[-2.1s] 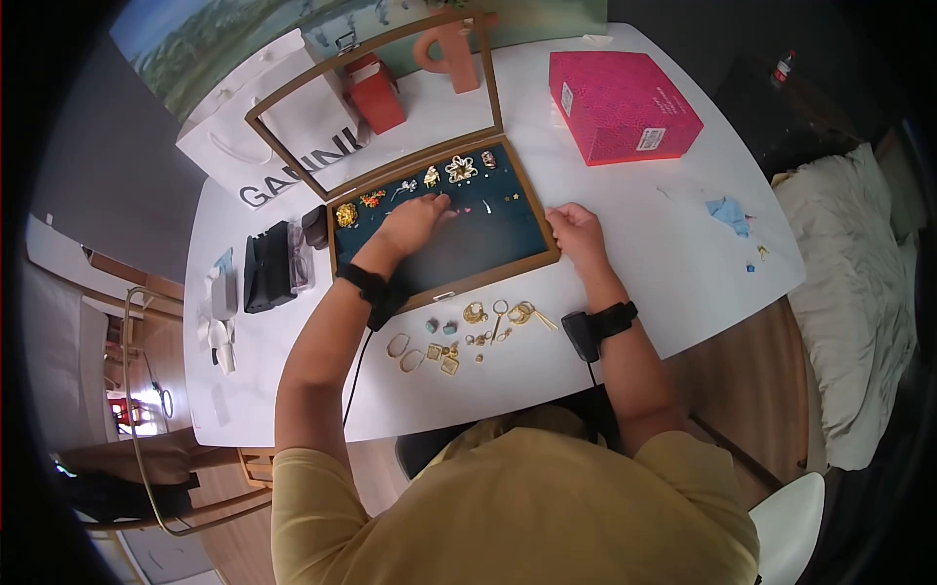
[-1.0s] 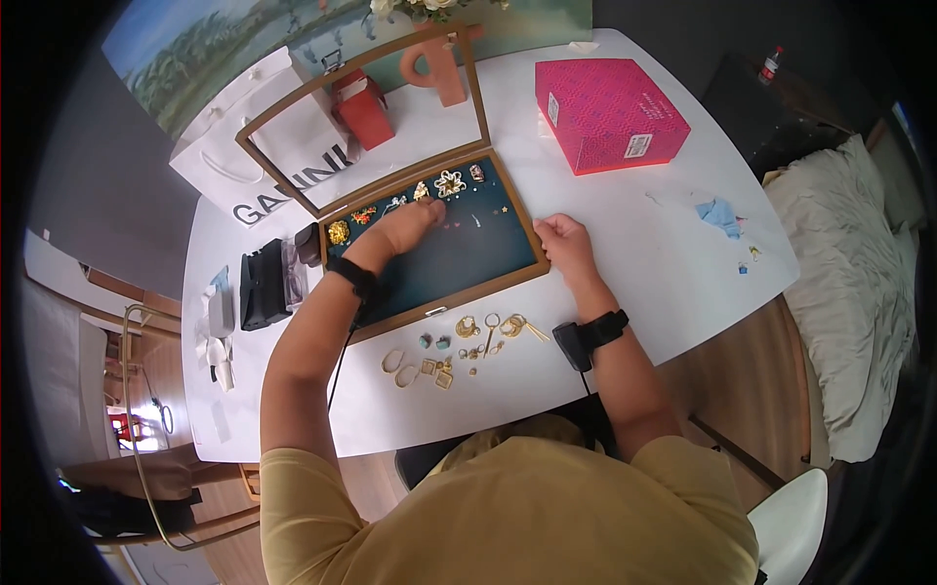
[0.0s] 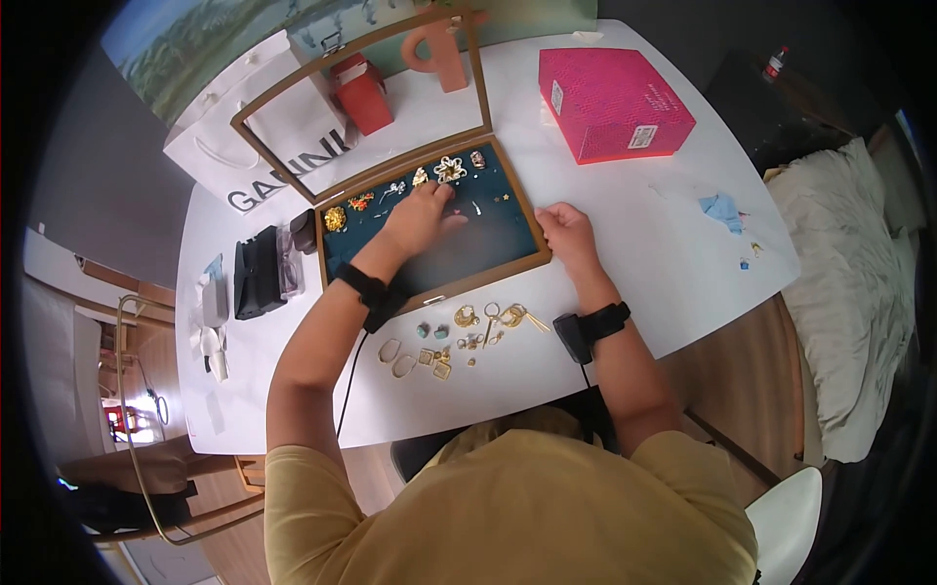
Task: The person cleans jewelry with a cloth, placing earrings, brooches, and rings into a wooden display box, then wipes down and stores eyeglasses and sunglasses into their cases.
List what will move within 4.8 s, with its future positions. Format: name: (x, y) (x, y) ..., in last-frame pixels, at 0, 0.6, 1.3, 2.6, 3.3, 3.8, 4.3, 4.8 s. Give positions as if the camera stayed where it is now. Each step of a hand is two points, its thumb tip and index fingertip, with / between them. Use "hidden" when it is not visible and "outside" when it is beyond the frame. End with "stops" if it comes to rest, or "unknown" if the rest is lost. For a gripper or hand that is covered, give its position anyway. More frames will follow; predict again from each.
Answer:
left hand: (464, 219)/(450, 199) (450, 185)/(441, 186) (492, 223)/(481, 195) (500, 186)/(493, 186) (496, 198)/(494, 191) (484, 191)/(485, 184) (493, 319)/(502, 304) (372, 241)/(367, 227)

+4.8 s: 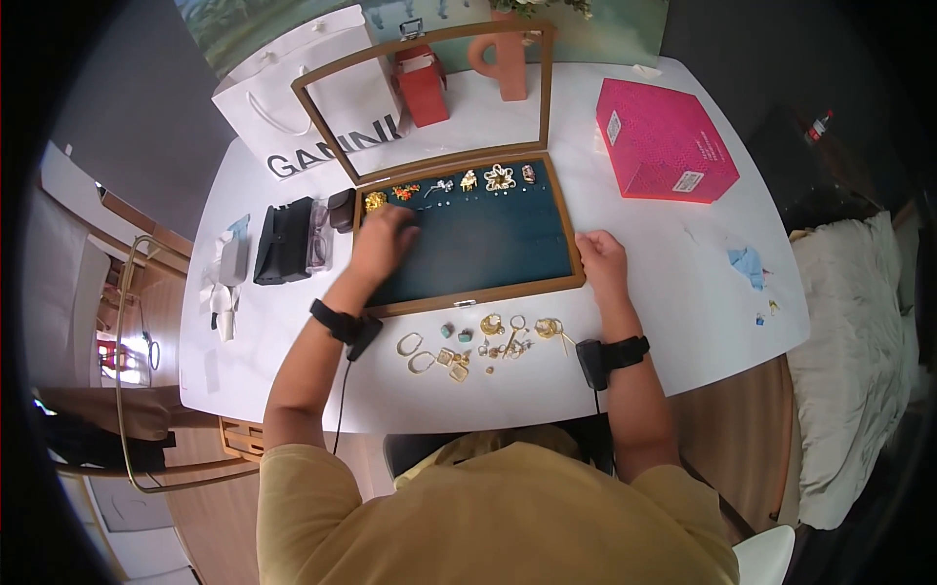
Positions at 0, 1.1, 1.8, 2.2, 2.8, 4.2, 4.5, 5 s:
round gold brooch: (375, 200) (375, 200) (375, 200) (381, 202) (486, 359) (514, 371) stops
orange floral brooch: (406, 190) (395, 275) (383, 348) stops
silver sprig brooch: (441, 186) (441, 186) (441, 186) (441, 186) (441, 186) (440, 187) (408, 245) (375, 330)
pearl flower brooch: (499, 177) (499, 177) (499, 177) (499, 177) (495, 175) (596, 257) stops
small oval jeweled brooch: (527, 174) (527, 174) (536, 162) (592, 255) hidden hidden hidden hidden
left hand: (413, 233)/(410, 219) (381, 284)/(376, 276) (366, 229)/(355, 215) (384, 209)/(370, 200) (489, 369)/(487, 348) (421, 189)/(418, 189) (387, 257)/(388, 253) (360, 339)/(359, 337)
right hand: (577, 235)/(577, 243) (577, 228)/(582, 233) (538, 174)/(539, 162) (591, 255)/(594, 245) (493, 183)/(506, 168) (593, 242)/(605, 237) (554, 205)/(564, 195) (464, 184)/(475, 174)

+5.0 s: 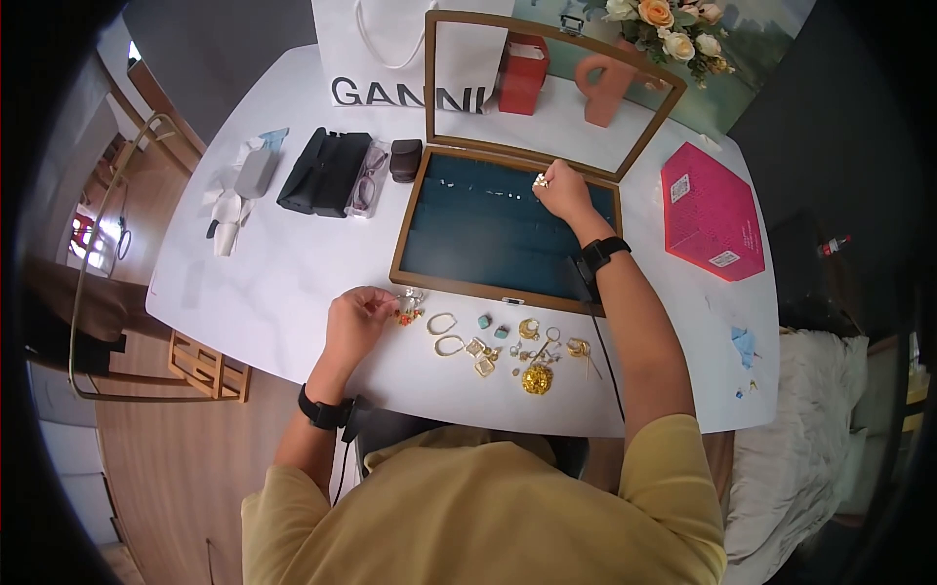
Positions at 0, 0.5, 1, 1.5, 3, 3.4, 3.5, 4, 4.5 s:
gold and white brooch: (540, 181) (581, 231) (640, 288) stops
left hand: (394, 304)/(392, 301) (407, 292)/(400, 295) (405, 285)/(397, 294) (405, 286)/(396, 296) (450, 159)/(449, 161) (473, 181)/(462, 175) (475, 193)/(466, 180) (467, 151)/(472, 161) (505, 204)/(490, 184)
right hand: (537, 185)/(550, 180) (580, 231)/(585, 223) (617, 338)/(621, 345) (629, 339)/(627, 354) stops

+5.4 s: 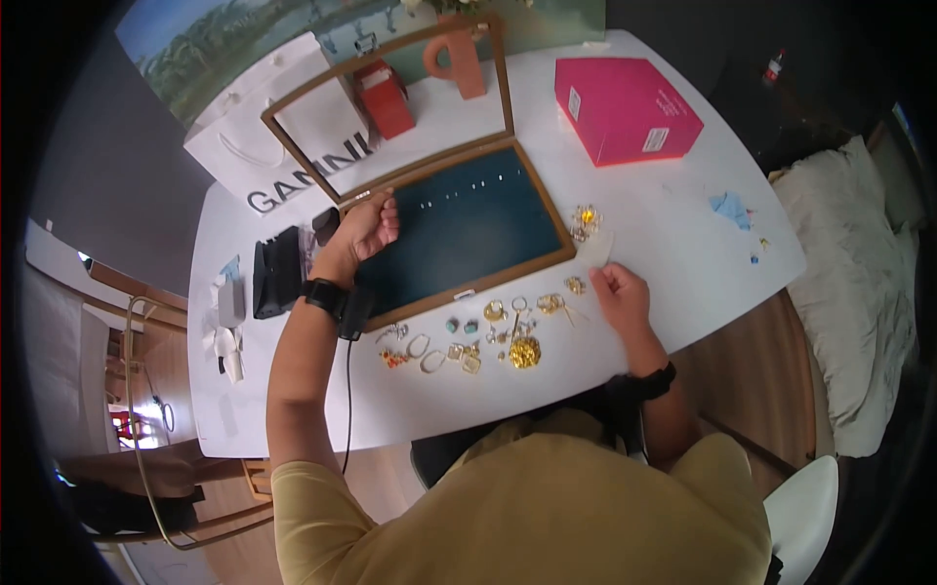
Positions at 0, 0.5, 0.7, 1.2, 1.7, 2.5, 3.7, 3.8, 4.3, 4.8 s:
left hand: (390, 190)/(388, 205) (526, 269)/(541, 281) (526, 270)/(538, 280) (514, 248)/(520, 251) (430, 202)/(429, 198) (412, 186)/(415, 184) (457, 186)/(444, 192) (456, 184)/(443, 191) (407, 179)/(418, 183) (352, 278)/(356, 294)
right hand: (593, 272)/(602, 285) (593, 272)/(601, 285) (593, 273)/(600, 285) (592, 274)/(599, 285) (591, 274)/(599, 285) (590, 275)/(599, 285) (591, 274)/(598, 285) (591, 274)/(598, 284) (588, 276)/(598, 284) (482, 196)/(481, 180)

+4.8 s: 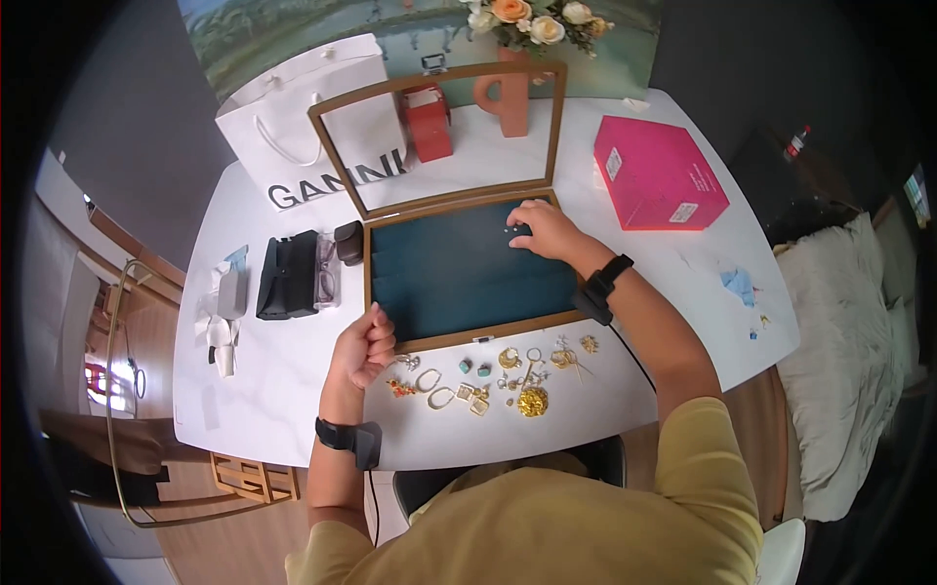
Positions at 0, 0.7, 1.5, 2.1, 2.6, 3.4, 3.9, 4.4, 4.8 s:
right hand: (515, 243)/(516, 226) (507, 224)/(507, 222) (506, 223)/(509, 223) (464, 358)/(448, 356) (468, 316)/(466, 310) (545, 219)/(540, 214) (532, 218)/(533, 218) (451, 371)/(446, 371) (498, 222)/(517, 220)

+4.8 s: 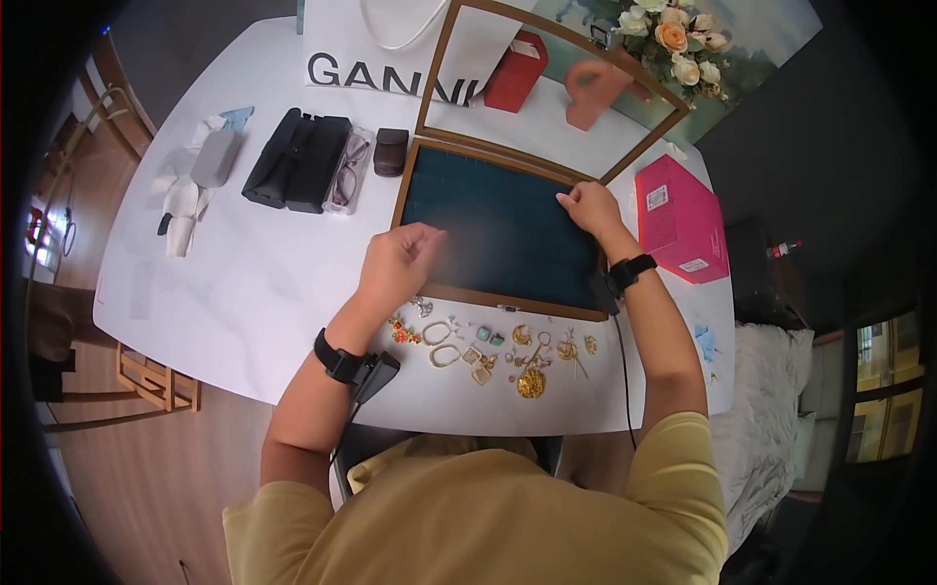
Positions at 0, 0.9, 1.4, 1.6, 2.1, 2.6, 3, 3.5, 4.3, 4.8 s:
right hand: (553, 201)/(568, 206) (522, 196)/(537, 201) (527, 204)/(537, 202) (527, 205)/(535, 201) (524, 202)/(535, 202) (517, 182)/(520, 187) (474, 317)/(477, 315) (550, 213)/(545, 209) (577, 339)/(599, 307) (577, 338)/(601, 306)

